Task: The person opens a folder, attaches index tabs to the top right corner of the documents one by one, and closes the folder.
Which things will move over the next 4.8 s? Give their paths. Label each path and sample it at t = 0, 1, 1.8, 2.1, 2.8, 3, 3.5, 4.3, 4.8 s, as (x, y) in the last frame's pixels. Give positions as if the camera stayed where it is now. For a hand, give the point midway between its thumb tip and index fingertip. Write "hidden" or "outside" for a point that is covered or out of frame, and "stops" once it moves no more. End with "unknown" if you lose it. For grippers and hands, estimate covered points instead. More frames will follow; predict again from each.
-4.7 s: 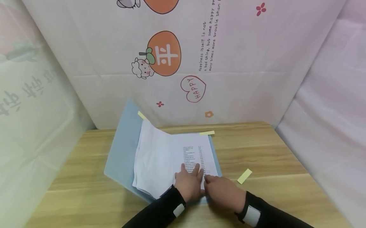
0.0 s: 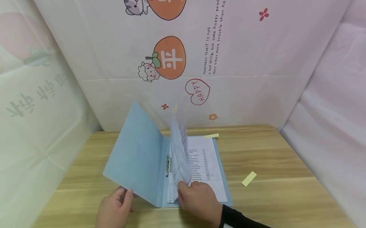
light blue folder: (160, 165) (161, 165) (161, 166) (162, 166) (169, 166) (184, 168) (192, 164) (195, 169) (195, 169)
sheaf of white printed pages: (180, 160) (194, 169) (195, 169) (195, 169) (195, 169) (195, 169) (195, 169) hidden hidden
left hand: (136, 193) (136, 195) (135, 197) (134, 198) (154, 179) (163, 180) (175, 182) (184, 189) (182, 177)
right hand: (186, 192) (210, 190) (194, 192) (208, 188) (211, 186) (216, 178) (232, 166) (214, 174) (202, 191)

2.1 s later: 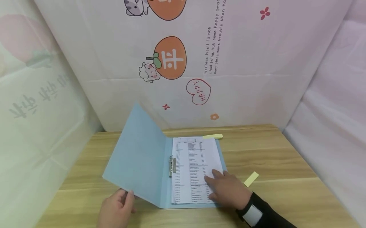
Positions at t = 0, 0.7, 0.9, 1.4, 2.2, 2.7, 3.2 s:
light blue folder: (163, 166) (171, 167) (185, 168) (194, 165) (197, 169) stops
left hand: (136, 198) (155, 180) (164, 180) (176, 182) (185, 189) (184, 177) (181, 166)
right hand: (209, 188) (213, 186) (218, 178) (233, 166) (215, 175) (203, 191) (197, 196)

